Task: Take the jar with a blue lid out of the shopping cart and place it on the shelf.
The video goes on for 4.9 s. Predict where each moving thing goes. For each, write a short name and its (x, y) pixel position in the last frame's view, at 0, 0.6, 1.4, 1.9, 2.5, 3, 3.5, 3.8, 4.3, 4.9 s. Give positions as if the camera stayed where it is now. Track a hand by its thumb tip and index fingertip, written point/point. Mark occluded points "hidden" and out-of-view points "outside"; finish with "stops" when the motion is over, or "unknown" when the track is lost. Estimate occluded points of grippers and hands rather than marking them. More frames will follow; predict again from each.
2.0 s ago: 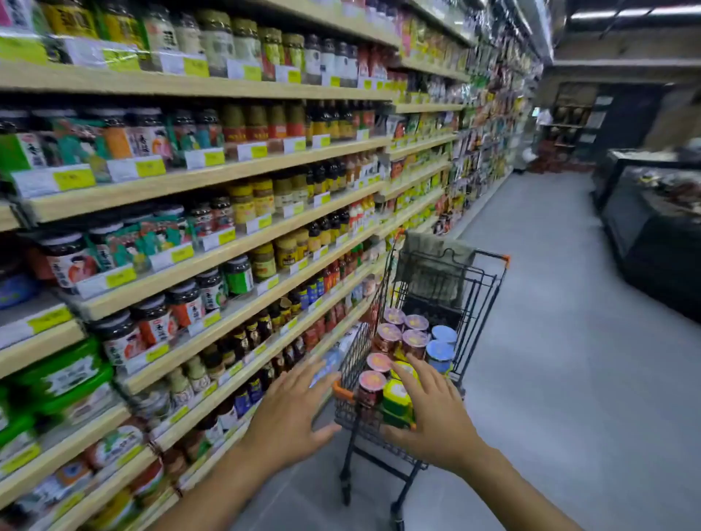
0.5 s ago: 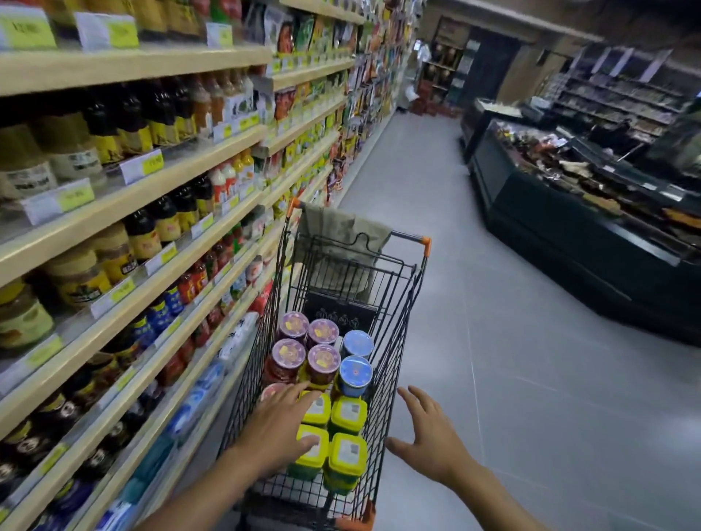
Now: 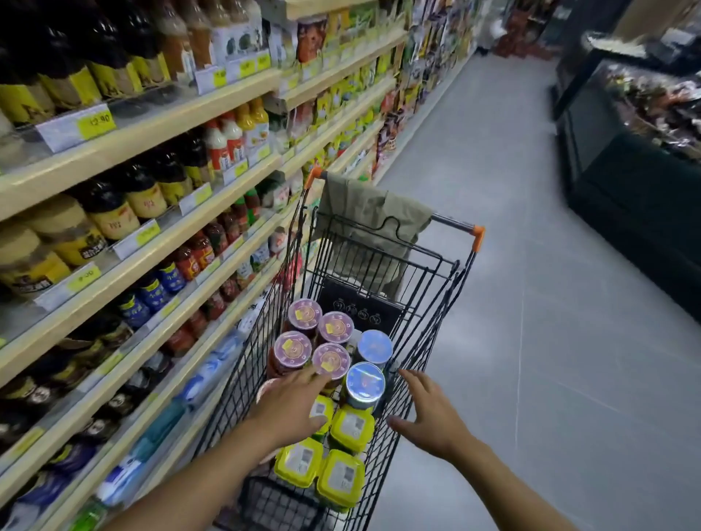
jar with a blue lid: (375, 348) (375, 348) (369, 349) (374, 347) (384, 338) (354, 352) (289, 360) (185, 462) outside hidden
jar with a blue lid: (365, 385) (365, 385) (370, 384) (369, 384) (343, 371) (283, 385) (165, 450) outside hidden hidden
left hand: (329, 415)/(332, 366) (362, 402)/(360, 364) (364, 401)/(361, 352) (372, 401)/(356, 357) (356, 386)/(332, 344) (291, 409)/(255, 335) (173, 503)/(117, 389) outside unknown
right hand: (388, 415)/(399, 369) (395, 360)/(389, 331) (379, 361)/(365, 324) (377, 365)/(375, 325) (382, 356)/(388, 314) (351, 382)/(354, 309) (279, 406)/(289, 300) outside/(168, 383) unknown

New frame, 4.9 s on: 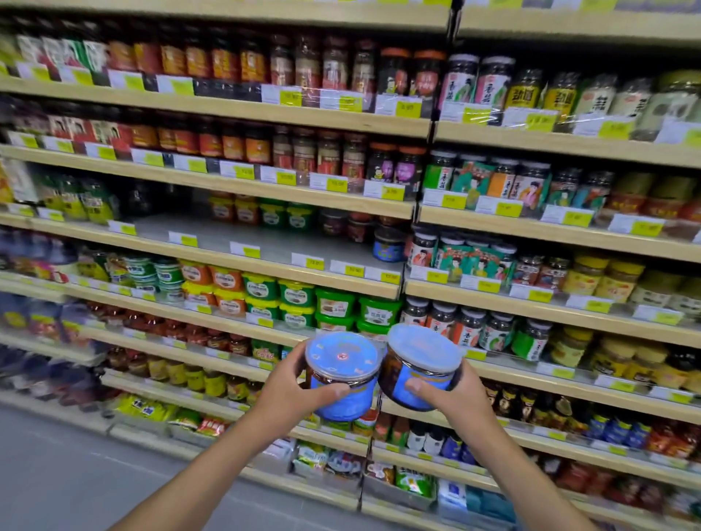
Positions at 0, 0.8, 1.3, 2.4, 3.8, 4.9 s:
jar with a blue lid: (419, 366) (384, 283) (380, 255) (380, 253) (378, 261) (378, 261)
jar with a blue lid: (343, 374) (314, 290) (316, 271) (302, 254) (383, 235) (387, 239)
left hand: (347, 387)/(335, 344) (318, 297)/(310, 277) (319, 277)/(315, 263) (301, 262)/(306, 249) (379, 243)/(379, 225) (377, 244)/(379, 232)
right hand: (406, 387)/(424, 346) (372, 286)/(391, 271) (367, 257)/(388, 246) (367, 256)/(401, 252) (376, 247)/(393, 233) (378, 248)/(400, 233)

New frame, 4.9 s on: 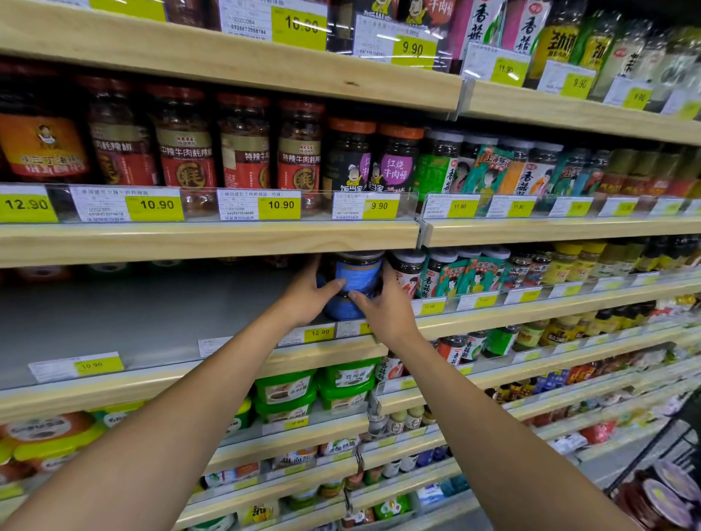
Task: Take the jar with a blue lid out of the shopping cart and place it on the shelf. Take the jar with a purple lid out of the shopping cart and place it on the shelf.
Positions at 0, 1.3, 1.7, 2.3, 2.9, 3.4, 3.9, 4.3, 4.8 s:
left hand: (344, 282)/(328, 256) (386, 349)/(370, 291) (543, 484)/(534, 414) outside outside outside outside outside/(694, 510) outside/(682, 491)
right hand: (349, 290)/(372, 257) (399, 347)/(432, 315) (595, 501)/(632, 461) outside outside outside outside outside outside

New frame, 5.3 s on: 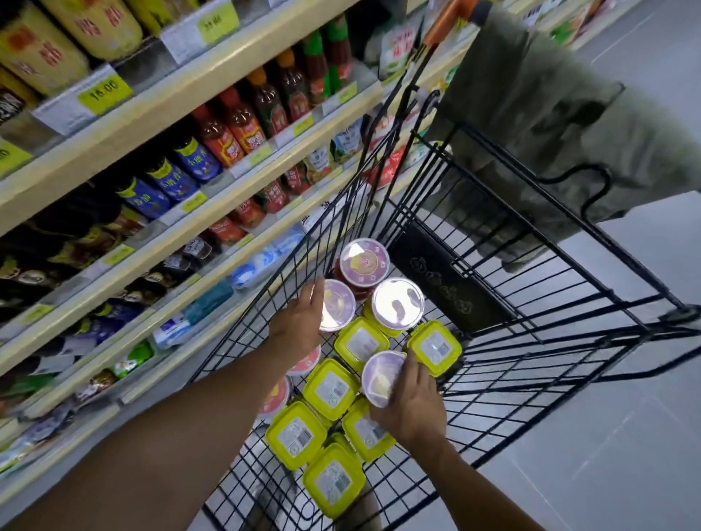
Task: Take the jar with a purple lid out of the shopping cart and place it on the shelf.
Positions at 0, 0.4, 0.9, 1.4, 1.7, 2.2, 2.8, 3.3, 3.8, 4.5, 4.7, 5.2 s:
jar with a purple lid: (384, 379) (386, 381) (386, 371) (378, 355) (335, 333) (17, 477) hidden hidden hidden hidden hidden hidden
jar with a purple lid: (333, 305) (333, 308) (328, 317) (290, 343) (183, 375) outside hidden hidden hidden hidden hidden hidden
left hand: (320, 333)/(318, 272) (332, 337)/(318, 274) (331, 349)/(321, 288) (300, 390)/(279, 317) (196, 443)/(125, 343) outside unknown
right hand: (366, 413)/(409, 354) (366, 413)/(406, 350) (368, 405)/(402, 347) (356, 402)/(380, 333) (305, 409)/(343, 296) outside unknown

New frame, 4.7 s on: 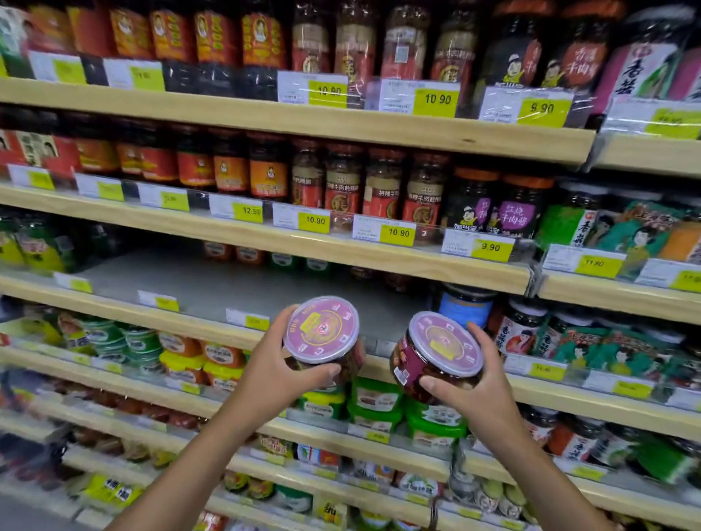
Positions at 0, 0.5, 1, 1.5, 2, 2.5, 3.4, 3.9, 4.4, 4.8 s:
jar with a purple lid: (437, 357) (419, 325) (401, 308) (404, 316) (400, 313) (400, 300) (397, 305) (398, 305) (405, 304) (409, 306)
jar with a purple lid: (323, 339) (266, 315) (227, 301) (242, 288) (284, 286) (306, 287) (380, 281) (387, 276) (393, 275) (399, 274)
left hand: (337, 368)/(314, 312) (284, 345)/(268, 291) (244, 330)/(234, 280) (259, 313)/(248, 267) (296, 301)/(291, 268) (319, 304)/(309, 270) (399, 277)/(390, 261) (393, 292)/(386, 267) (400, 299)/(400, 273) (408, 290)/(401, 269)
right hand: (426, 384)/(461, 320) (368, 325)/(420, 296) (342, 303)/(398, 289) (350, 313)/(406, 302) (391, 328)/(391, 304) (397, 306)/(398, 291) (383, 324)/(398, 319) (371, 317)/(388, 303) (385, 318)/(387, 321) (386, 323)/(392, 317)

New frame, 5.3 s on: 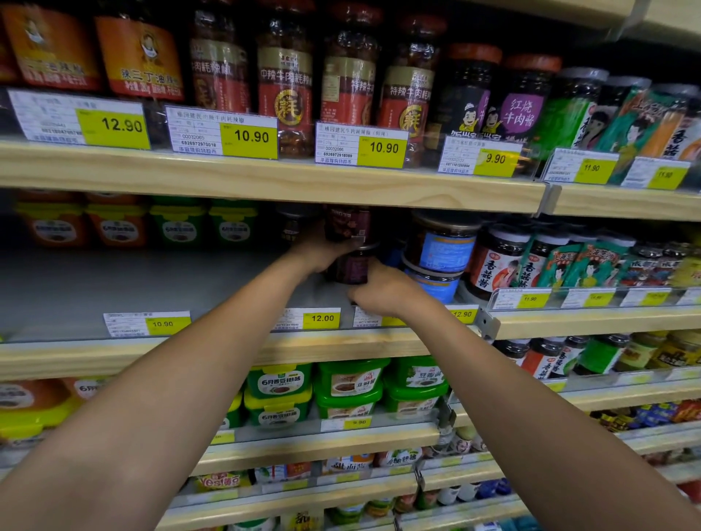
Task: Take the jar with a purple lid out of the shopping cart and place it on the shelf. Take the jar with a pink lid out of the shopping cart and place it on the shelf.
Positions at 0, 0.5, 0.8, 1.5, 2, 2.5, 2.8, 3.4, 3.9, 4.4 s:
jar with a purple lid: (353, 267) (349, 269) (350, 266) (341, 258) (341, 258) hidden hidden hidden hidden hidden
left hand: (360, 243)/(349, 221) (357, 243)/(339, 220) (344, 263)/(327, 228) (499, 427)/(469, 341) outside outside outside outside outside outside
right hand: (349, 288)/(361, 272) (352, 289)/(363, 271) (349, 290)/(362, 276) (543, 417)/(565, 359) outside outside outside outside outside outside

